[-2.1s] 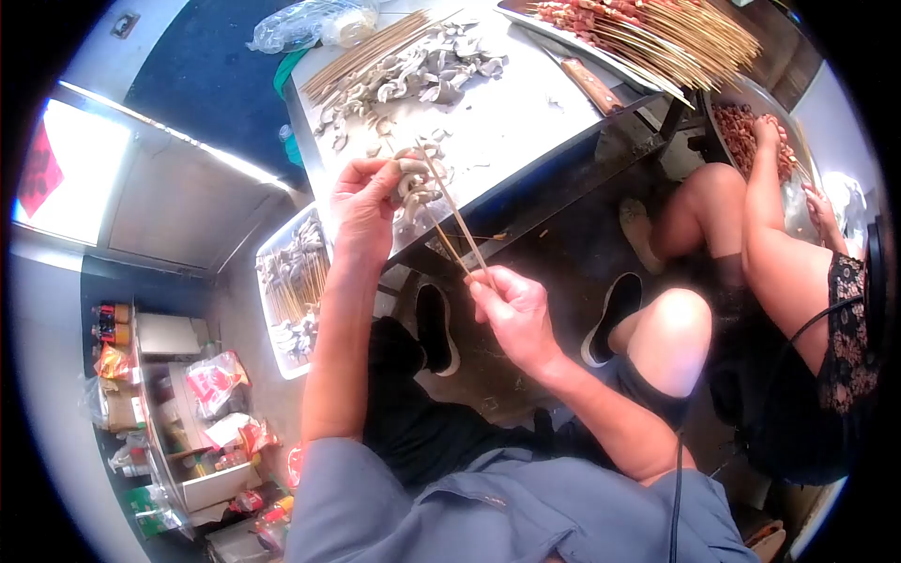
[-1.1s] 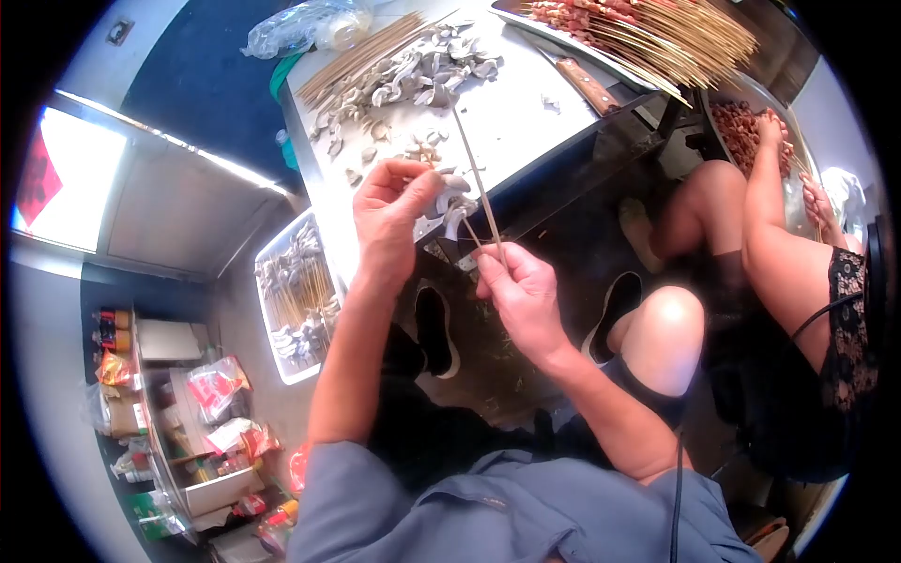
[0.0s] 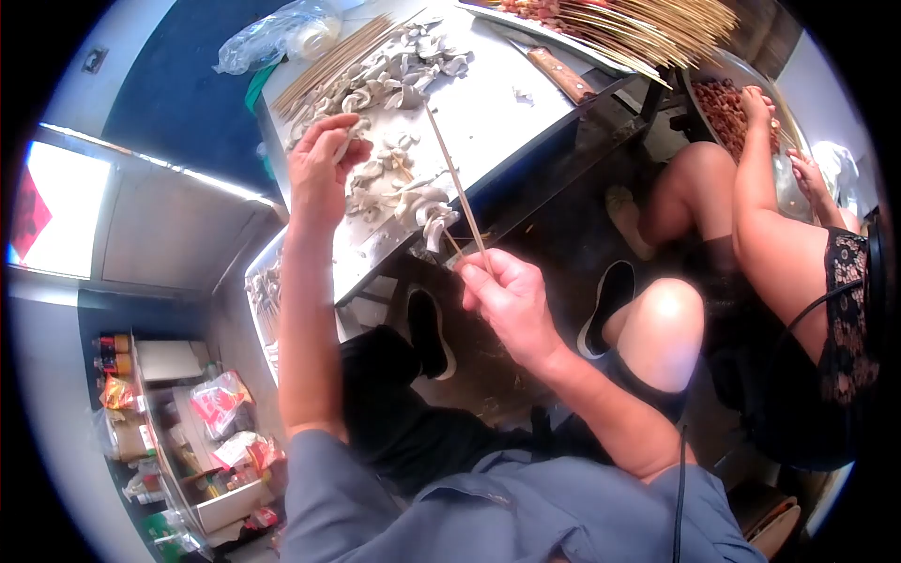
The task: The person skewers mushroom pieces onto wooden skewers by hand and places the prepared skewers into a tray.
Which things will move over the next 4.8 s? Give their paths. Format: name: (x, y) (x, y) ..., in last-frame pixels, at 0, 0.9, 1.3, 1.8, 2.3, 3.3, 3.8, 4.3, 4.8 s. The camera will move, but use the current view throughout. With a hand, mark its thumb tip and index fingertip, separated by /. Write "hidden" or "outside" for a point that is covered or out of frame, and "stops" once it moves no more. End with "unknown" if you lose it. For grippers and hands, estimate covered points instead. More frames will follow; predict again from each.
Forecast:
mushroom skewers: (422, 211) (418, 216) (416, 218) (422, 205) (428, 205) (418, 211) (413, 215) (406, 221) (398, 222)
single wooden skewer: (456, 180) (449, 186) (445, 189) (461, 177) (457, 178) (453, 189) (445, 188) (436, 188) (425, 193)
mushroom piece: (349, 137) (381, 155) (402, 182) hidden hidden hidden hidden hidden hidden
curved mushroom piece: hidden hidden hidden hidden (405, 104) (363, 134) (359, 156) (359, 182) (357, 187)
left hand: (342, 130)/(353, 116) (358, 156)/(372, 156) (381, 168)/(386, 171) (381, 99)/(385, 94) (399, 113)/(394, 109) (352, 138)/(341, 117) (335, 161)/(340, 143) (347, 162)/(351, 161) (345, 173)/(347, 168)

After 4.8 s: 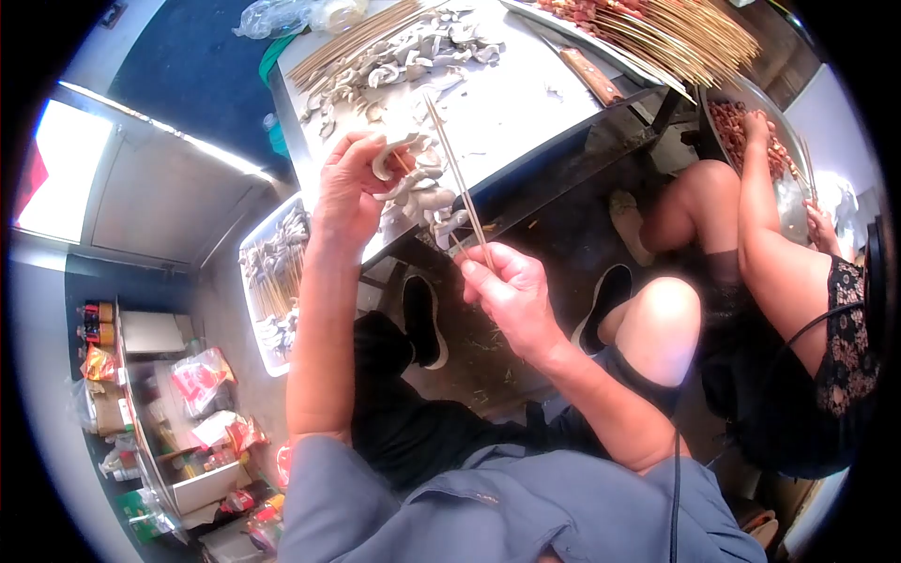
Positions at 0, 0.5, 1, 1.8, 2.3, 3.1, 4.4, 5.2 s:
mushroom skewers: (425, 198) (430, 195) (458, 201) (426, 195) (377, 200) (334, 203) (313, 199) (331, 196)
single wooden skewer: (456, 172) (462, 166) (483, 156) (436, 172) (410, 199) (388, 231) (405, 215) (414, 214)
curved mushroom piece: (384, 158) (389, 155) (441, 170) hidden hidden hidden hidden hidden
left hand: (374, 142)/(375, 138) (378, 141)/(376, 139) (436, 171)/(428, 164) (406, 181)/(412, 174) (358, 191)/(368, 172) (310, 190)/(313, 175) (287, 193)/(286, 170) (316, 195)/(311, 167)
right hand: (468, 265)/(457, 267) (473, 262)/(462, 262) (487, 253)/(474, 254) (467, 249)/(460, 254) (438, 264)/(433, 273) (424, 282)/(430, 294) (448, 278)/(446, 273) (449, 281)/(445, 277)

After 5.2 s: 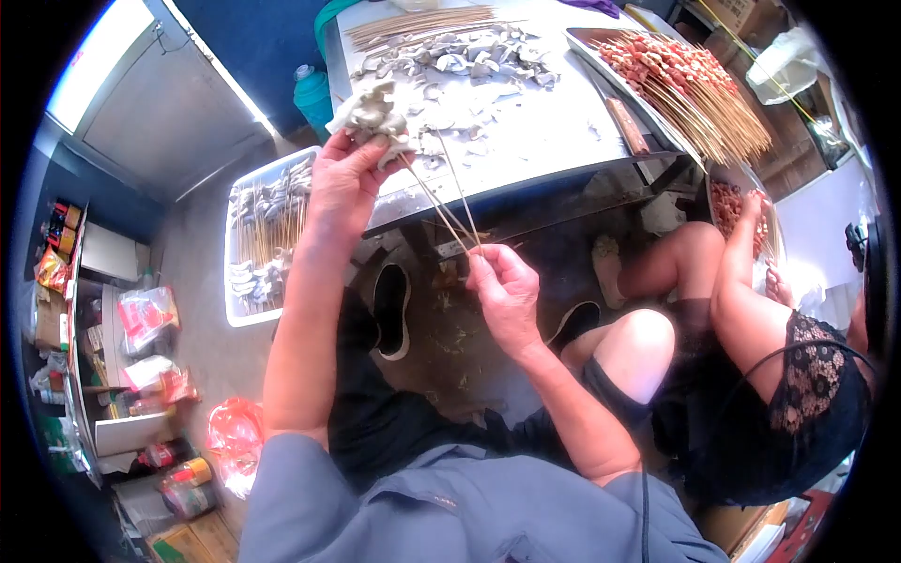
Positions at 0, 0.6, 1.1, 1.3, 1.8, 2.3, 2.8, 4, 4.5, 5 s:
mushroom skewers: (391, 145) (399, 152) (419, 158) (419, 162) (431, 173) (454, 182) (475, 197) (378, 183) (220, 169) (274, 192)
single wooden skewer: (459, 189) (459, 189) (470, 185) (470, 184) (465, 190) (476, 180) (480, 167) (452, 211) (405, 219) (365, 243)
left hand: (379, 137)/(379, 113) (377, 125)/(384, 115) (403, 133)/(409, 124) (380, 124)/(392, 121) (397, 136)/(401, 133) (436, 151)/(438, 147) (462, 166)/(465, 161) (356, 155)/(341, 141) (232, 159)/(225, 154) (283, 183)/(271, 167)
right hand: (474, 259)/(469, 255) (474, 256)/(470, 255) (482, 252)/(477, 250) (482, 250)/(478, 248) (482, 255)/(478, 251) (486, 247)/(483, 244) (494, 239)/(489, 225) (466, 256)/(457, 252) (438, 274)/(434, 266) (410, 285)/(409, 280)

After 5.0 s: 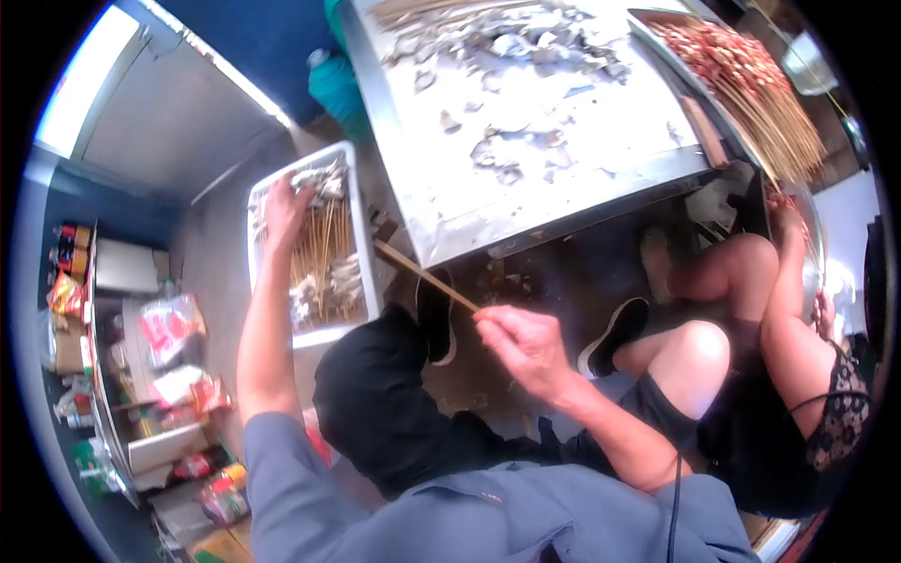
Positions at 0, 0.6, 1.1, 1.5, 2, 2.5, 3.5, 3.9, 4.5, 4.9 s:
single wooden skewer: (427, 276) (466, 301) (501, 261) (490, 272) (573, 269) (551, 237) (560, 179) hidden hidden hidden
bunch of wooden skewers: hidden hidden hidden outside outside (594, 174) (530, 162) (598, 202) (665, 207) (627, 260)
left hand: (309, 189)/(293, 171) (369, 38)/(366, 32) (439, 2)/(433, 1) outside outside/(463, 42) (593, 268)/(590, 285) (593, 262)/(594, 297) (608, 321)/(600, 333) (622, 332)/(614, 334) (613, 271)/(613, 260)
right hand: (485, 327)/(482, 319) (521, 343)/(517, 338) (547, 311)/(535, 307) (539, 325)/(527, 321) (594, 317)/(577, 313) (574, 325)/(560, 337) (604, 273)/(578, 306) (633, 270)/(588, 275) (642, 278)/(622, 290) (637, 300)/(613, 315)

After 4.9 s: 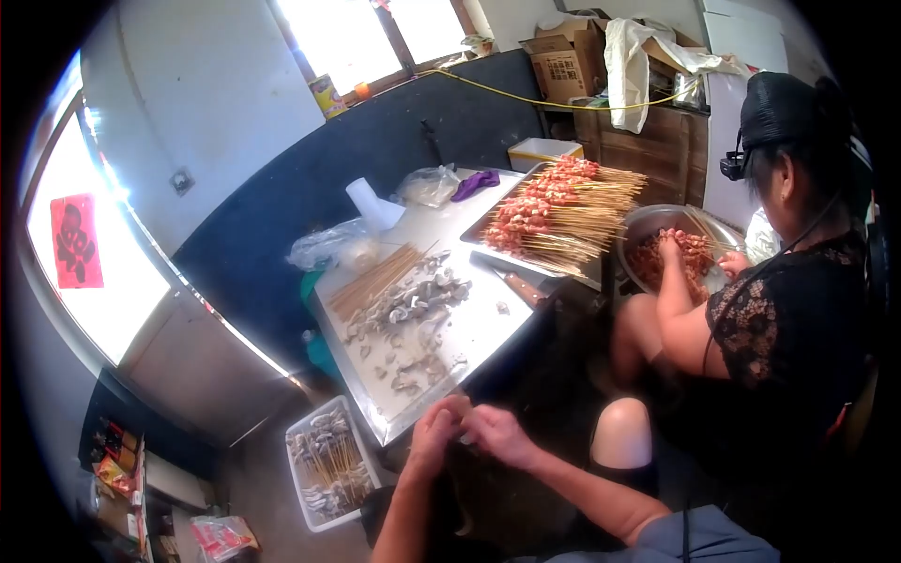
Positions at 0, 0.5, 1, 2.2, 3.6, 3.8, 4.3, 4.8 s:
bunch of wooden skewers: (459, 400) (444, 362) (422, 304) (460, 296) (442, 334) (447, 331) (467, 297) (465, 300)
curved gray mushroom piece: hidden hidden hidden (407, 284) (392, 318) (416, 324) (440, 303) (440, 307)
left hand: (450, 408)/(463, 403) (445, 375)/(460, 376) (389, 369)/(392, 363) (404, 289)/(404, 287) (382, 323)/(380, 322) (403, 327)/(403, 326) (428, 317)/(427, 315) (425, 314)/(424, 310)
right hand: (470, 415)/(468, 429) (469, 405)/(468, 418) (444, 346)/(449, 356) (478, 337)/(482, 347) (467, 368)/(472, 375) (470, 366)/(473, 372) (481, 340)/(484, 347) (481, 343)/(483, 350)

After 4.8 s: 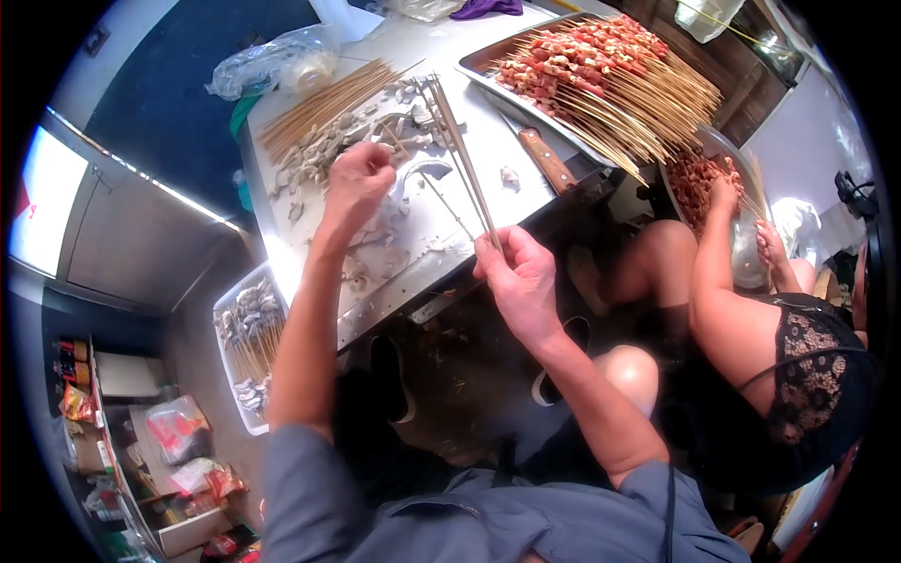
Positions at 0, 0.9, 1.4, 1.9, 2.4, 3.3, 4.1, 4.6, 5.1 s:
bunch of wooden skewers: (465, 163) (421, 197) (423, 197) (427, 200) (438, 175) (423, 194) (425, 191) (427, 193) (463, 160)
curved gray mushroom piece: (420, 167) (381, 207) (385, 205) (405, 218) (422, 211) (408, 228) (413, 225) (416, 225) (445, 200)
long mushroom piece: (387, 152) (337, 165) (347, 165) (383, 208) (407, 206) (393, 223) (398, 219) (401, 221) (434, 190)
mushroom piece: hidden hidden hidden hidden (381, 149) (356, 175) (362, 174) (387, 192) (426, 178)
left hand: (389, 167)/(388, 162) (329, 178)/(318, 167) (327, 176)/(322, 172) (373, 196)/(369, 202) (377, 146)/(367, 144) (351, 186)/(349, 168) (341, 184)/(341, 171) (369, 198)/(367, 196) (397, 143)/(401, 131)
right hand: (479, 243)/(479, 254) (450, 267)/(453, 278) (450, 267)/(453, 276) (453, 268)/(456, 274) (461, 255)/(463, 264) (451, 267)/(454, 276) (453, 264)/(458, 276) (454, 265)/(458, 274) (476, 245)/(477, 253)

